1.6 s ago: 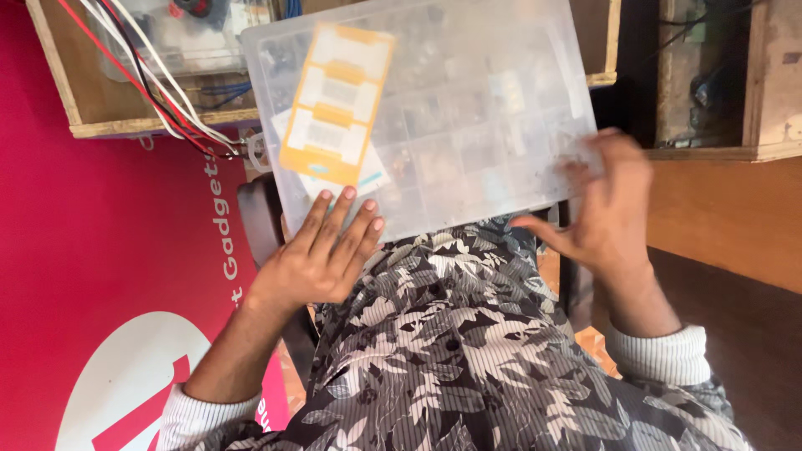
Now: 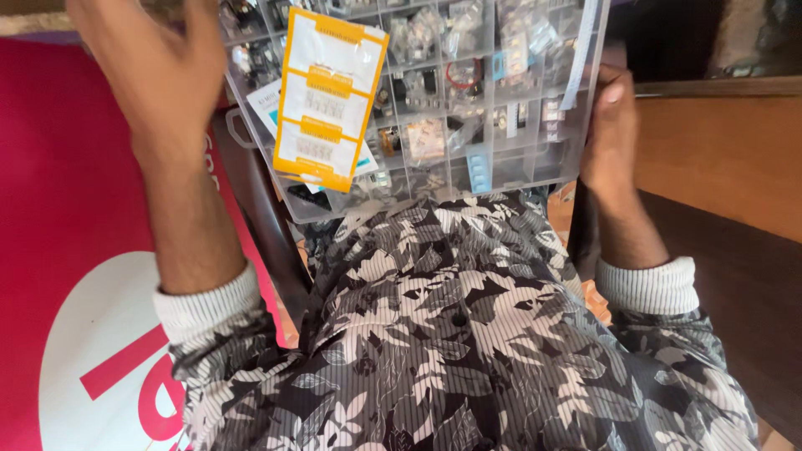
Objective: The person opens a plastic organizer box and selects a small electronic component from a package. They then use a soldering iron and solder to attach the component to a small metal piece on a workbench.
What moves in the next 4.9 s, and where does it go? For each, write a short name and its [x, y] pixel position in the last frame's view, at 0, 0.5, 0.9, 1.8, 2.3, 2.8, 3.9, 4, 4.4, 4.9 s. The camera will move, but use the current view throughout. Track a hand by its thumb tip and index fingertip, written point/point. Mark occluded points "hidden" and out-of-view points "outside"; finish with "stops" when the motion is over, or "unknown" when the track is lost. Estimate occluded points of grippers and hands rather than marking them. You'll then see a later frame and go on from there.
yellow component packet strip: [328, 100] [329, 102] [329, 104] [283, 90] [281, 83] [297, 83] [277, 58] stops
white and teal component packet: [282, 125] [282, 125] [282, 125] [347, 146] [351, 138] [365, 149] [363, 134] stops
narrow white component tape strip: [579, 56] [579, 56] [579, 56] [579, 56] [579, 56] [579, 56] [609, 7] [612, 10] [607, 18] [607, 18]
left hand: [201, 15]/outside [293, 136]/[249, 110] [334, 145]/[292, 113] [297, 123]/[254, 96] [334, 129]/[258, 84] [350, 127]/[286, 74] [324, 101]/[270, 55] [325, 102]/[270, 54] [324, 101]/[270, 60] [335, 114]/[271, 53]
right hand: [612, 96]/[590, 69] [581, 114]/[576, 106] [526, 129]/[534, 122] [536, 95]/[537, 88] [502, 107]/[492, 99] [591, 55]/[589, 46] [590, 69]/[595, 49] [584, 75]/[589, 50] [565, 84]/[570, 58] [614, 33]/[622, 37]

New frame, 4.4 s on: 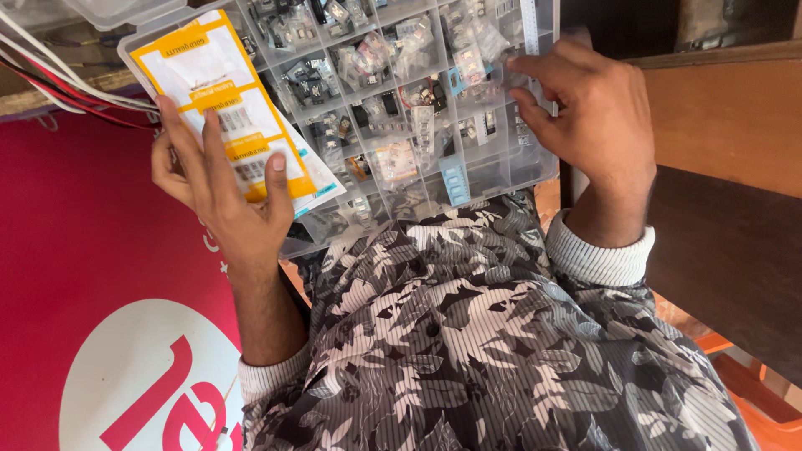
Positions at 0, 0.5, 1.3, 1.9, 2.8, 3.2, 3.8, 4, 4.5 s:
yellow component packet strip: [223, 113] [225, 113] [224, 119] [237, 115] [217, 121] [221, 124] [304, 122] [294, 129] [365, 133]
white and teal component packet: [317, 177] [319, 179] [316, 182] [317, 188] [304, 190] [291, 188] [222, 172] stops
narrow white component tape strip: [529, 30] [529, 30] [529, 30] [522, 31] [516, 44] [393, 96] [359, 135] stops
left hand: [276, 149]/[215, 118] [290, 159]/[215, 112] [281, 161]/[186, 124] [296, 161]/[195, 120] [264, 163]/[158, 136] [260, 170]/[165, 143] [331, 179]/[254, 154] [315, 188]/[271, 177] [340, 201]/[330, 177]
right hand: [520, 95]/[520, 71] [556, 46]/[564, 49] [594, 48]/[583, 35] [527, 60]/[566, 44] [553, 63]/[567, 37] [490, 80]/[491, 74] [373, 170]/[367, 113] [377, 167]/[379, 88] [402, 143]/[395, 113]

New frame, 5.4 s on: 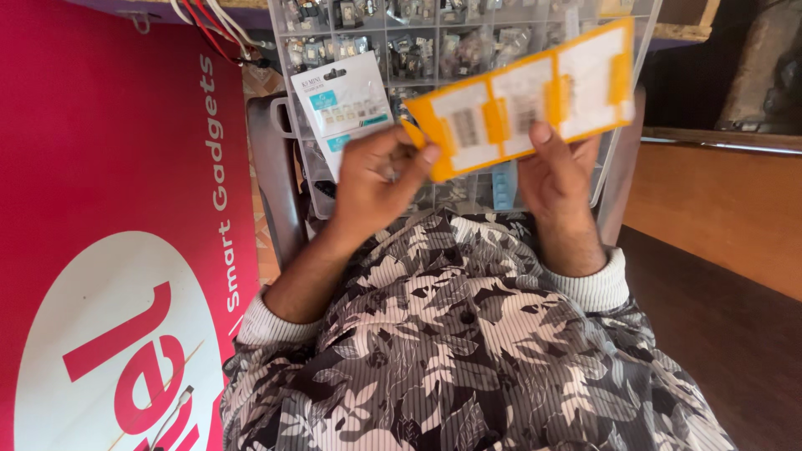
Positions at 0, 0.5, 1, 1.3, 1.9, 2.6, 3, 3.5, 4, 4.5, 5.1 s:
yellow component packet strip: [524, 100] [662, 82] [658, 78] [651, 80] [647, 82] [629, 73] [587, 84] [585, 87] [592, 88] [579, 94] [588, 96]
white and teal component packet: [343, 110] [361, 114] [248, 100] [263, 98] [321, 116] [409, 122] [413, 113] [414, 107] [415, 120] [420, 115] [419, 113]
left hand: [436, 154]/[444, 141] [393, 181]/[332, 69] [292, 148]/[254, 55] [253, 145]/[290, 63] [344, 135]/[318, 64] [370, 122]/[357, 86] [372, 110]/[361, 85] [385, 113]/[370, 88] [378, 110]/[373, 108] [389, 109]/[372, 95] [400, 118]/[351, 61]
right hand: [536, 127]/[556, 81] [637, 93]/[702, 58] [637, 92]/[699, 57] [630, 96]/[686, 56] [627, 98]/[681, 60] [604, 90]/[635, 51] [563, 105]/[585, 70] [561, 108]/[572, 79] [569, 109]/[578, 80] [555, 113]/[564, 85] [574, 106]/[584, 78]

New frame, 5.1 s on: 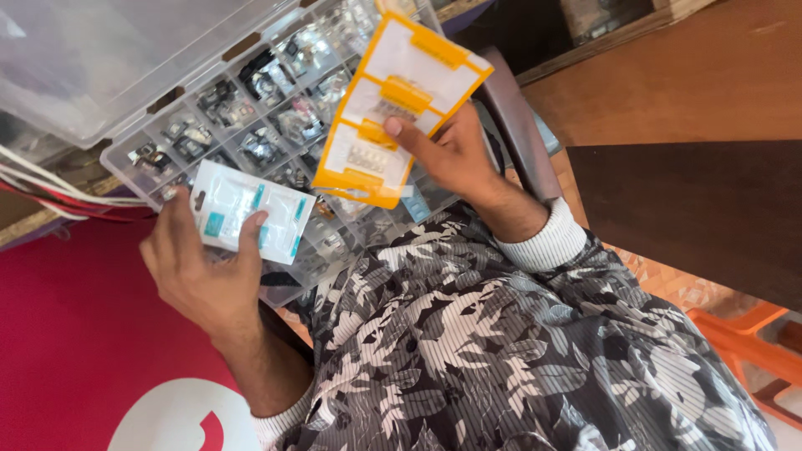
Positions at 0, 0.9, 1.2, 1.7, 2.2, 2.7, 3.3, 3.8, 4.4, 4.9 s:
yellow component packet strip: [399, 110] [439, 81] [433, 78] [432, 83] [413, 92] [409, 96] [405, 98] [443, 69] [409, 75] [356, 113]
white and teal component packet: [252, 212] [248, 224] [249, 221] [219, 216] [215, 233] [228, 250] [218, 241] [111, 296] [103, 310] [124, 291]
left hand: [262, 210]/[187, 195] [222, 222]/[167, 202] [201, 229]/[183, 219] [182, 235]/[168, 230] [197, 254]/[176, 245] [227, 267]/[206, 264] [175, 260]/[167, 241] [45, 337]/[39, 319] [38, 349]/[28, 342] [72, 316]/[45, 314]
right hand: [390, 125]/[388, 97] [442, 92]/[433, 53] [440, 92]/[425, 52] [437, 93]/[423, 53] [421, 106]/[410, 66] [414, 115]/[404, 79] [438, 97]/[414, 82] [481, 59]/[467, 64] [478, 78]/[439, 51] [363, 135]/[372, 145]

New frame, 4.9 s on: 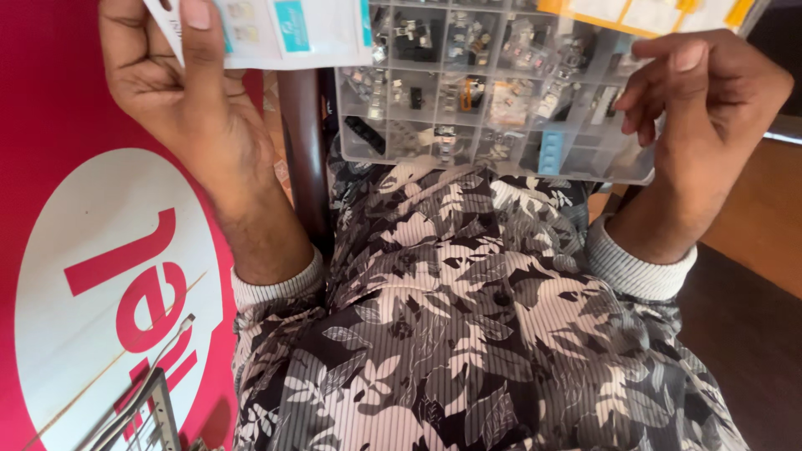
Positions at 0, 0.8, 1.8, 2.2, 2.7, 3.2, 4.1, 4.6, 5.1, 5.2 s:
white and teal component packet: [269, 28] [322, 25] [308, 15] [320, 18] [304, 37] [486, 123] [536, 76] [553, 64] [547, 55] [547, 50]
left hand: [201, 13]/outside outside outside outside outside [493, 83]/[490, 48] [534, 63]/[544, 6] [533, 34]/outside [542, 19]/outside [540, 10]/outside
right hand: [683, 49]/[638, 66] [533, 155]/[551, 148] [545, 152]/[562, 157] [543, 152]/[557, 154] [544, 146]/[562, 155] [529, 141]/[543, 86] unknown

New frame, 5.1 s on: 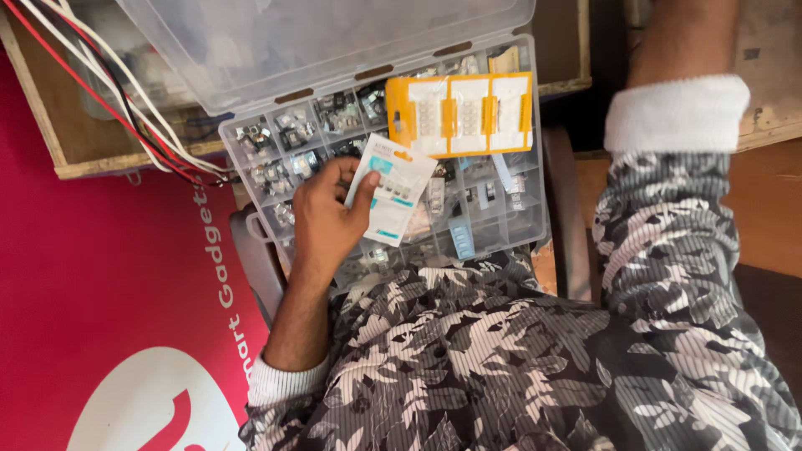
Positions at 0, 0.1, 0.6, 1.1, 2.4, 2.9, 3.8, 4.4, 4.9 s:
white and teal component packet: [391, 189] [389, 187] [382, 191] [381, 192] [384, 198] [388, 199] [390, 199] [398, 203] [400, 216]
slim metal craft knife: hidden hidden [458, 206] [440, 217] [436, 219] [447, 234] [464, 232] [444, 183] [460, 205]
left hand: [375, 174]/[364, 166] [372, 171]/[362, 164] [361, 166]/[359, 173] [365, 166]/[363, 168] [362, 169]/[361, 169] [363, 170]/[361, 171] [369, 172]/[366, 172] [378, 185]/[373, 181] [402, 214]/[397, 211]

